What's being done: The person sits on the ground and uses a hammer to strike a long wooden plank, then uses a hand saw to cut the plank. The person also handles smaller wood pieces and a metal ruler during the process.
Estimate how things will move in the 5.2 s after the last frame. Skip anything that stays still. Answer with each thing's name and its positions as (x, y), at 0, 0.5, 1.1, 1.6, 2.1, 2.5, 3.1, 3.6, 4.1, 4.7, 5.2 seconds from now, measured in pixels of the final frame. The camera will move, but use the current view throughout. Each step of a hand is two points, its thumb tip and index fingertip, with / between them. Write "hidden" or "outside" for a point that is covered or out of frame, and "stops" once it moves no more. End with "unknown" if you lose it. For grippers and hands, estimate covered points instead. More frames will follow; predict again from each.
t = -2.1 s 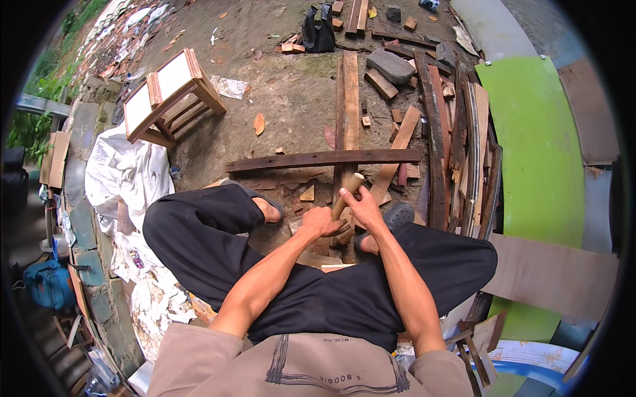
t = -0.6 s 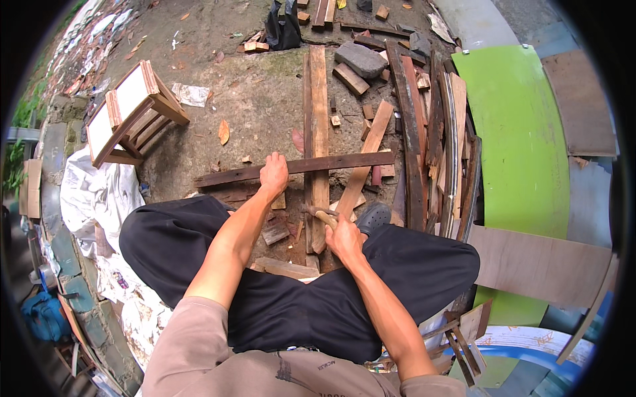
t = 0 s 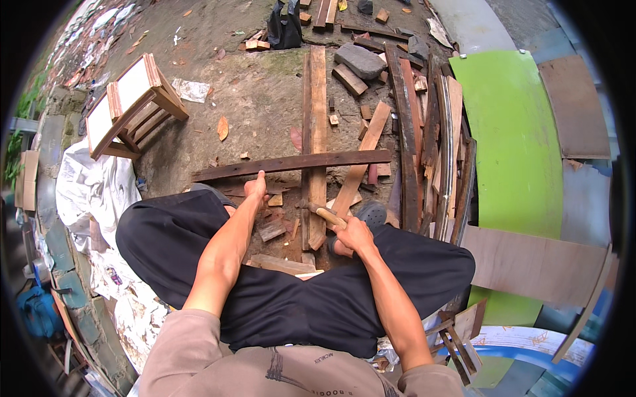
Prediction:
wooden-handled claw hammer: (329, 215) (323, 214) (330, 214) (330, 211) (329, 211) (333, 212) (333, 208) (380, 221) (406, 185) (395, 201) (395, 201)
long dark brown plank: (292, 163) (292, 164) (268, 170) (261, 170) (218, 170) (215, 164) (218, 161) (236, 163) (222, 163) (246, 191) (257, 191)
left hand: (264, 169)/(263, 180) (286, 154)/(287, 160) (242, 169)/(249, 158) (236, 175)/(243, 162) (217, 165)/(236, 153) (228, 155)/(235, 151) (232, 155)/(227, 155) (240, 155)/(239, 159) (219, 154)/(223, 165) (209, 179)/(220, 177) (219, 169)/(224, 178)
right hand: (336, 228)/(343, 221) (332, 229)/(341, 225) (338, 223)/(345, 219) (334, 219)/(345, 212) (335, 219)/(346, 212) (337, 219)/(346, 212) (336, 215)/(342, 209) (394, 224)/(399, 216) (411, 183)/(409, 191) (344, 195)/(356, 197) (355, 202)/(367, 197)

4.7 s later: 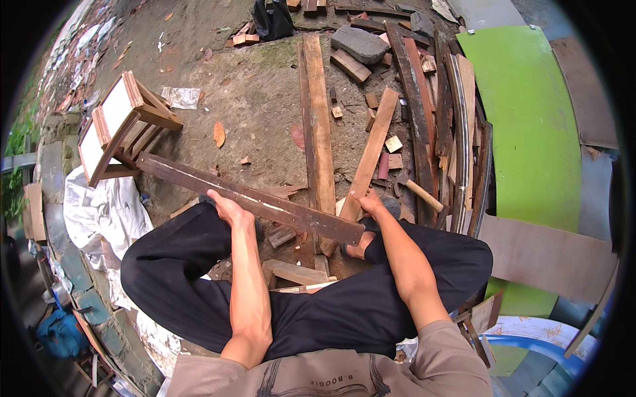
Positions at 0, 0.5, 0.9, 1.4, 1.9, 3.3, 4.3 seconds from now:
long dark brown plank: (248, 199) (261, 198) (287, 191) (283, 184) (282, 189) (294, 191) (290, 195)
light tan wooden plank: (369, 159) (385, 159) (400, 178) (304, 208) (295, 195) (300, 217) (289, 216)
left hand: (209, 190)/(222, 185) (218, 179)/(226, 185) (252, 157)/(257, 163) (261, 152)/(269, 154) (250, 165)/(274, 153) (285, 159)/(305, 156) (271, 168)/(298, 160)
right hand: (356, 192)/(368, 191) (367, 199)/(380, 192) (403, 212)/(410, 196) (325, 242)/(335, 208) (323, 233)/(332, 196) (330, 239)/(333, 206) (323, 244)/(329, 205)

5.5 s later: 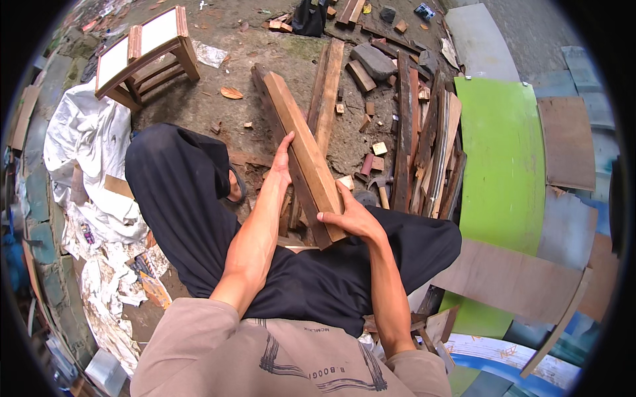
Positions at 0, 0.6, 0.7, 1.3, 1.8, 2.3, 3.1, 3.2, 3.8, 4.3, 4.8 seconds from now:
long dark brown plank: (292, 164) (292, 155) (291, 156) (288, 158) (287, 160) (286, 161) (282, 152) (281, 152) (284, 153) (291, 152) (295, 140)
light tan wooden plank: (305, 154) (310, 144) (308, 145) (303, 147) (299, 150) (300, 152) (296, 155) (296, 155) (299, 154) (288, 156) (278, 149)
left hand: (292, 130)/(310, 137) (290, 110)/(306, 114) (289, 110)/(305, 113) (282, 113)/(302, 116) (276, 116)/(297, 113) (275, 125)/(296, 125) (264, 124)/(291, 123) (265, 124)/(291, 123) (268, 119)/(293, 120) (272, 102)/(284, 114) (256, 93)/(273, 97)
right hand: (319, 214)/(339, 180) (327, 241)/(335, 188) (327, 239)/(329, 189) (328, 238)/(318, 203) (319, 243)/(310, 199) (324, 184)/(322, 175) (313, 199)/(317, 180) (314, 199)/(318, 181) (317, 194)/(318, 175) (302, 193)/(311, 170) (332, 216)/(320, 180)

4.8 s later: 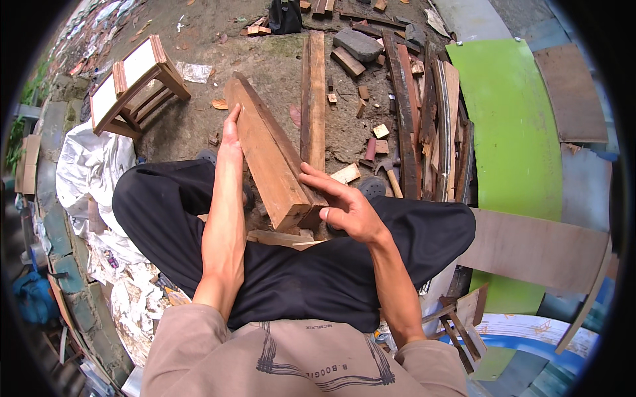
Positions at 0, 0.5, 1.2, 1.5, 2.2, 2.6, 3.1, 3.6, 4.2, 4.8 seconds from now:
long dark brown plank: (281, 142) (275, 143) (273, 146) (277, 145) (254, 92) (271, 69) (366, 63) (404, 99) (295, 142) (285, 148)
light tan wooden plank: (265, 154) (258, 157) (258, 161) (269, 164) (259, 122) (276, 113) (350, 123) (362, 123) (270, 142) (262, 141)
left hand: (240, 103)/(258, 104) (231, 106)/(260, 112) (234, 110)/(259, 117) (244, 115)/(263, 116) (261, 119)/(268, 116) (291, 133)/(275, 113) (333, 164)/(313, 121) (316, 153)/(323, 111) (267, 152)/(273, 136) (255, 147)/(262, 137)
right hand: (321, 212)/(303, 177) (295, 228)/(286, 187) (296, 232)/(289, 196) (319, 232)/(305, 198) (302, 195)/(311, 170) (310, 135)/(328, 102) (394, 105)/(381, 79) (421, 113)/(422, 99) (345, 140)/(339, 140) (319, 144)/(327, 158)

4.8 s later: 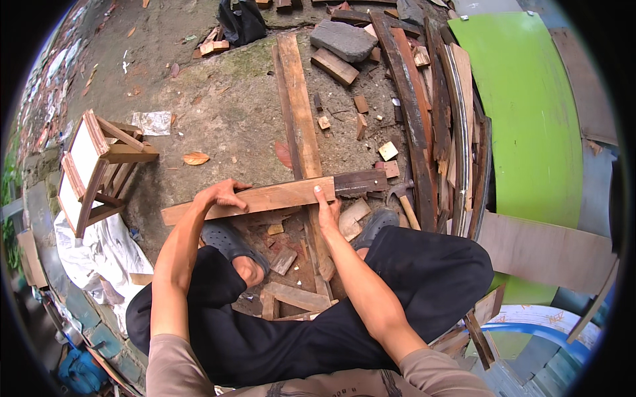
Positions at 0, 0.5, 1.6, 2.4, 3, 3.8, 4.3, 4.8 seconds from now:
small dark nail: hidden hidden hidden (375, 128) (370, 140) (376, 137) (334, 183) (334, 182)
left hand: (245, 212)/(249, 187) (264, 215)/(274, 172) (301, 206)/(306, 179) (297, 211)/(304, 181) (299, 209)/(303, 180) (306, 210)/(306, 181) stops
right hand: (316, 189)/(328, 191) (308, 183)/(323, 194) (382, 154)/(384, 150) (376, 131)/(376, 127) (371, 140)/(371, 138) (379, 137)/(377, 137) (339, 191)/(338, 186) (339, 190)/(338, 182)

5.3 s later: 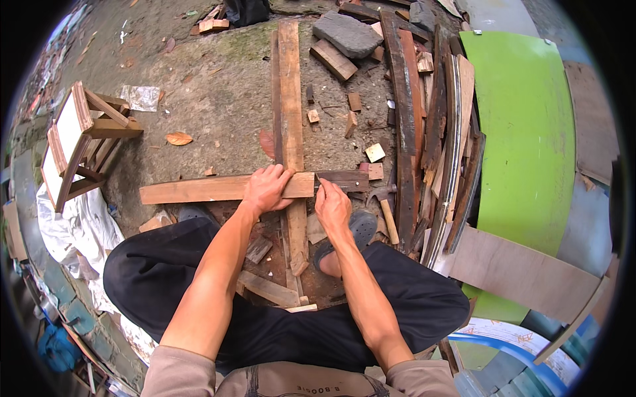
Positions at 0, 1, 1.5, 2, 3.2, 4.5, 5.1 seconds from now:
small dark nail: (317, 178) (315, 194) (320, 187) (317, 178) (316, 225) hidden hidden
left hand: (289, 200)/(292, 172) (288, 198)/(291, 171) (289, 197)/(291, 171) (288, 198)/(292, 171) (289, 198)/(293, 170) (288, 195)/(290, 167) (276, 192)/(276, 160)
right hand: (322, 187)/(322, 180) (319, 207)/(319, 207) (326, 195)/(327, 188) (321, 188)/(322, 186) (320, 232)/(321, 232) (330, 232)/(330, 228) (368, 265)/(376, 238)

